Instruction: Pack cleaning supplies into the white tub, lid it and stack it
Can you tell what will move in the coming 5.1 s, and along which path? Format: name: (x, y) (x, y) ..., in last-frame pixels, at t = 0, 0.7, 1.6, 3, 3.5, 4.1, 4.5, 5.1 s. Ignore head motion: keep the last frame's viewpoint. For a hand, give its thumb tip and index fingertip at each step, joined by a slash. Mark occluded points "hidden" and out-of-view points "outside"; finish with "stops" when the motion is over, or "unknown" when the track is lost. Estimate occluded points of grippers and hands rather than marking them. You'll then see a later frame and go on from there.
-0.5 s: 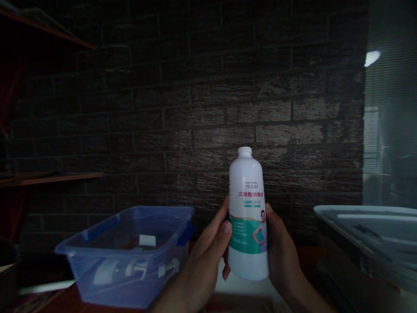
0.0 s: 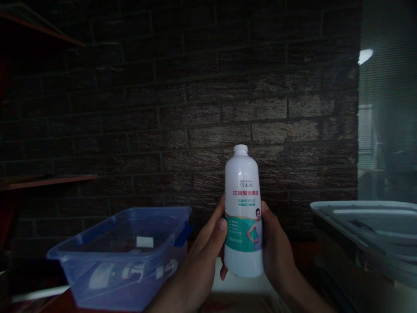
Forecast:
white disinfectant bottle with teal label: (243, 213) (245, 215) (245, 218) (247, 216) (248, 216) (238, 211) (226, 212) (227, 212)
left hand: (223, 219)/(226, 202) (228, 218)/(227, 200) (222, 227)/(223, 202) (228, 226)/(226, 202) (230, 225)/(227, 198) (225, 217)/(229, 199) (221, 210)/(223, 197) (223, 219)/(223, 195)
right hand: (257, 200)/(242, 213) (258, 200)/(236, 203) (260, 202)/(241, 206) (265, 204)/(245, 196) (265, 204)/(247, 197) (255, 204)/(238, 196) (234, 226)/(236, 189) (230, 233)/(240, 193)

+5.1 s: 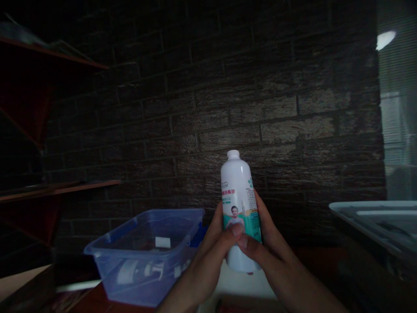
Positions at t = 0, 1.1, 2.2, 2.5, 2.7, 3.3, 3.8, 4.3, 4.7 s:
white disinfectant bottle with teal label: (240, 212) (238, 208) (238, 213) (240, 216) (241, 215) (238, 205) (235, 206) (232, 207) (232, 205)
left hand: (237, 219)/(235, 196) (244, 219)/(231, 196) (222, 207)/(233, 197) (221, 214)/(234, 196) (226, 222)/(238, 197) (243, 221)/(236, 196) (241, 218)/(238, 198) (234, 215)/(234, 198) (243, 218)/(235, 198)
right hand: (244, 233)/(252, 194) (236, 248)/(246, 188) (238, 239)/(242, 198) (244, 257)/(240, 197) (244, 258)/(240, 197) (237, 244)/(245, 188) (234, 236)/(240, 197) (234, 246)/(239, 202) (229, 244)/(237, 198)

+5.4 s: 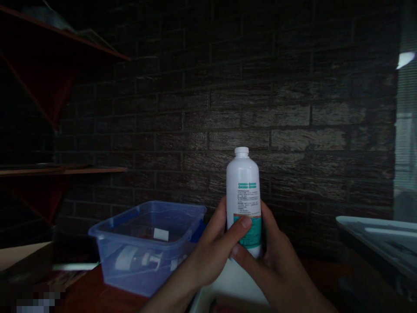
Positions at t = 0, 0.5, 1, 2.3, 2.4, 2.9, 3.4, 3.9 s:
white disinfectant bottle with teal label: (244, 206) (243, 208) (238, 206) (241, 208) (242, 208) (249, 213) (257, 235) (255, 236)
left hand: (248, 215)/(246, 196) (233, 207)/(241, 193) (241, 210)/(238, 195) (233, 206)/(238, 195) (237, 208)/(240, 195) (256, 244)/(249, 204) (259, 243)/(256, 204) (257, 247)/(257, 206)
right hand: (234, 246)/(247, 196) (248, 240)/(256, 200) (246, 238)/(253, 196) (244, 234)/(244, 198) (245, 233)/(245, 200) (246, 246)/(247, 203) (258, 239)/(251, 201) (259, 238)/(251, 201)

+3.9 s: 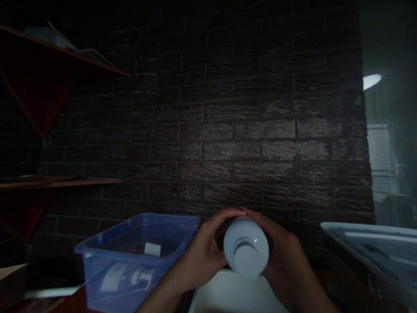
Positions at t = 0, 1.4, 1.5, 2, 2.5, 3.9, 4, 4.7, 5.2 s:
white disinfectant bottle with teal label: (246, 245) (235, 225) (235, 225) (231, 228) (239, 240) (245, 306) (244, 311) outside outside
left hand: (248, 256)/(248, 215) (225, 208)/(234, 212) (224, 208)/(234, 211) (233, 214)/(237, 213) (250, 264)/(248, 236) outside/(236, 296) (228, 309)/(237, 300) (233, 312)/outside outside
right hand: (251, 247)/(243, 210) (254, 228)/(244, 214) (254, 228)/(244, 214) (238, 241)/(241, 212) (262, 257)/(255, 205) outside/(255, 302) (264, 312)/(258, 307) outside outside

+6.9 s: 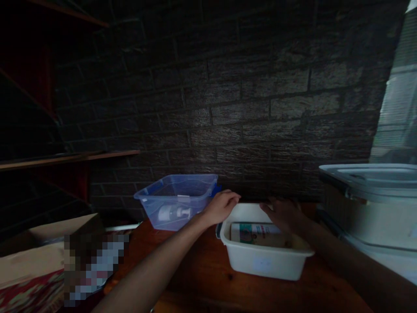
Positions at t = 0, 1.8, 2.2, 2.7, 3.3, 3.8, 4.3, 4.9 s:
white trigger spray head with tube: hidden hidden (204, 177) (250, 153) (253, 157) (250, 166) stops
left hand: (238, 197)/(243, 199) (185, 188)/(182, 188) (193, 169)/(198, 168) (247, 159)/(249, 149) (251, 166)/(251, 154) (248, 168)/(254, 163) (250, 170)/(254, 167) (252, 171)/(256, 170)

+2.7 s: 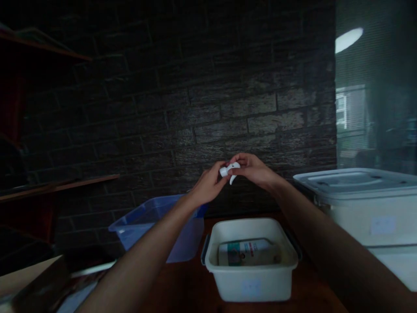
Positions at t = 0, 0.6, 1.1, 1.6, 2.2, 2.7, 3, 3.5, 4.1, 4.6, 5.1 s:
white trigger spray head with tube: (230, 170) (232, 175) (230, 183) (231, 184) (232, 184) (234, 185) (232, 184) (233, 184) (237, 185) (253, 204) (253, 196)
left hand: (228, 176)/(230, 166) (230, 184)/(229, 171) (228, 186)/(234, 180) (230, 188)/(234, 184) (232, 188)/(237, 186) (235, 192)/(234, 188) (239, 195)/(231, 187) (238, 195)/(234, 189) (238, 195)/(238, 189) (254, 219)/(250, 208) (239, 204)/(249, 190)
right hand: (228, 172)/(229, 164) (239, 179)/(235, 165) (233, 186)/(230, 168) (233, 184)/(229, 170) (233, 184)/(227, 172) (236, 184)/(229, 170) (237, 186)/(233, 172) (240, 184)/(241, 176) (242, 178)/(236, 173) (256, 175)/(245, 183) (262, 168)/(251, 178)

